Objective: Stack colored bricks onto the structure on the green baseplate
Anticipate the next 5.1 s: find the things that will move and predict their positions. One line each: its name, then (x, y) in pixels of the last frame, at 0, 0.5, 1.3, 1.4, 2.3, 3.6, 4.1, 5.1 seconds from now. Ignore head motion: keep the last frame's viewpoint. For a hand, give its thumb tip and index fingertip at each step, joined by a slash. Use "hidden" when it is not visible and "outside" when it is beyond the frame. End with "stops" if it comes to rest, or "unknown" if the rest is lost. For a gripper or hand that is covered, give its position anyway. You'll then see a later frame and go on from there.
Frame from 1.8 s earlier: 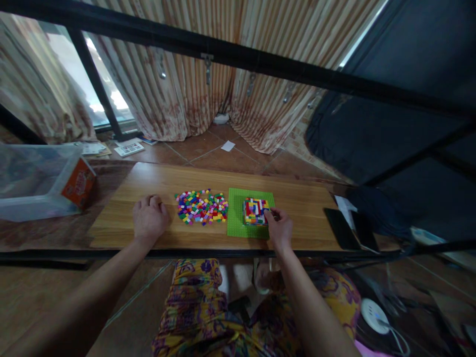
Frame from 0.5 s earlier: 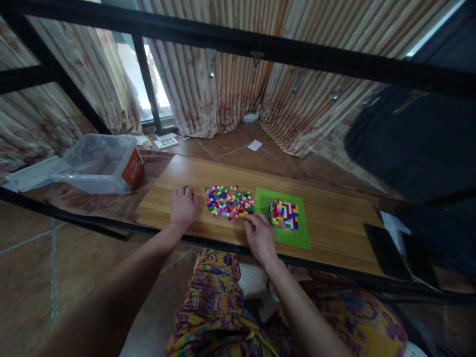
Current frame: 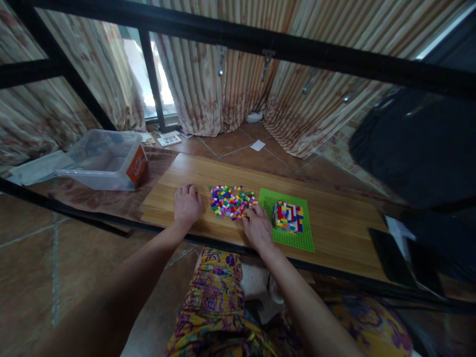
small yellow brick: hidden (254, 217) (303, 219) (302, 219) (287, 213) (284, 211) hidden hidden
right hand: (244, 217)/(241, 216) (257, 219)/(253, 218) (304, 221)/(301, 220) (304, 221)/(301, 219) (289, 214)/(283, 215) (286, 210)/(282, 212) (295, 215)/(290, 212) (229, 211)/(224, 210)

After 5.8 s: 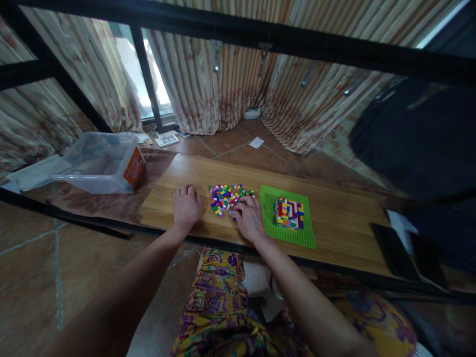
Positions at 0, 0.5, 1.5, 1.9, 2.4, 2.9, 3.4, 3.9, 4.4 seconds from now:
small pale pink brick: hidden (261, 214) (302, 213) (299, 208) (299, 209) hidden hidden hidden hidden
small magenta brick: hidden hidden hidden hidden hidden hidden hidden (240, 212) (301, 219)
right hand: (234, 210)/(231, 213) (262, 214)/(258, 214) (304, 212)/(304, 209) (301, 206)/(301, 206) (300, 208)/(297, 209) (286, 214)/(283, 210) (231, 214)/(228, 213) (242, 211)/(238, 210) (302, 225)/(297, 219)

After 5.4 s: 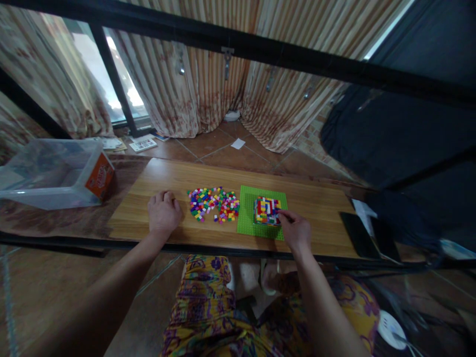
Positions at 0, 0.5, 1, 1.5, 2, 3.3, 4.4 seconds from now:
right hand: (280, 214)/(277, 213) (277, 212)/(276, 214) (274, 210)/(276, 214) (285, 219)/(282, 223) (238, 228)/(234, 225) (229, 208)/(226, 209) (221, 218)/(214, 213)

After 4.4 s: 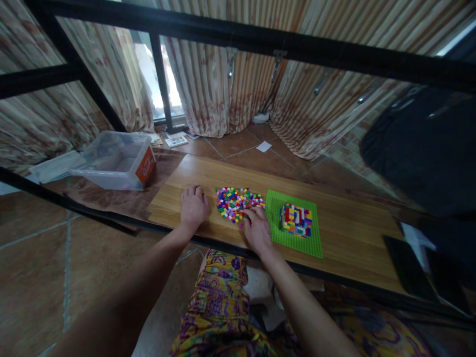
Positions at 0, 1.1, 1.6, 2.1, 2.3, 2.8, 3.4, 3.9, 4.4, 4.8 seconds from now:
small yellow brick: hidden hidden (257, 214) (313, 226) (309, 225) (309, 224) (308, 224) hidden hidden hidden
right hand: (246, 218)/(239, 213) (243, 199)/(237, 197) (256, 217)/(254, 214) (314, 230)/(311, 225) (310, 227)/(306, 221) (313, 226)/(309, 221) (309, 225)/(312, 220) (312, 222)/(312, 224) (307, 219)/(307, 222) (266, 213)/(263, 209)

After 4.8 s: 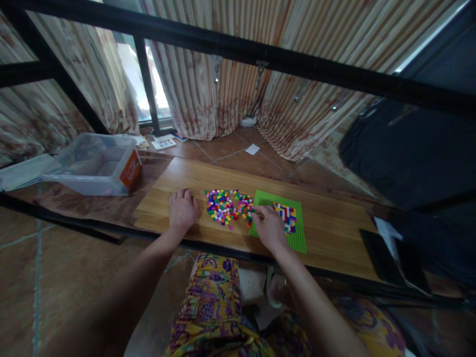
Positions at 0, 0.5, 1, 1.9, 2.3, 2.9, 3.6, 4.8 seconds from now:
small red brick: hidden (244, 215) (294, 223) (294, 223) (292, 223) hidden hidden hidden
right hand: (255, 214)/(252, 210) (245, 217)/(241, 218) (293, 226)/(291, 226) (297, 222)/(298, 224) (294, 222)/(296, 225) (267, 220)/(293, 210) (271, 222)/(282, 211) (250, 213)/(247, 215)

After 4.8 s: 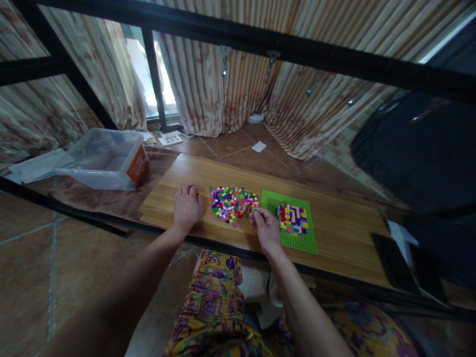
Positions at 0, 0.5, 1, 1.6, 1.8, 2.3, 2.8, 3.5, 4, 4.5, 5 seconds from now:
small green brick: hidden hidden hidden hidden hidden hidden hidden (270, 216) (306, 223) (293, 215) (291, 215)
right hand: (255, 211)/(251, 213) (256, 213)/(255, 210) (255, 215)/(250, 208) (258, 213)/(254, 211) (256, 214)/(250, 212) (258, 205)/(254, 205) (250, 196)/(248, 193) (273, 219)/(268, 217) (305, 224)/(303, 221) (295, 216)/(292, 215) (293, 215)/(290, 217)

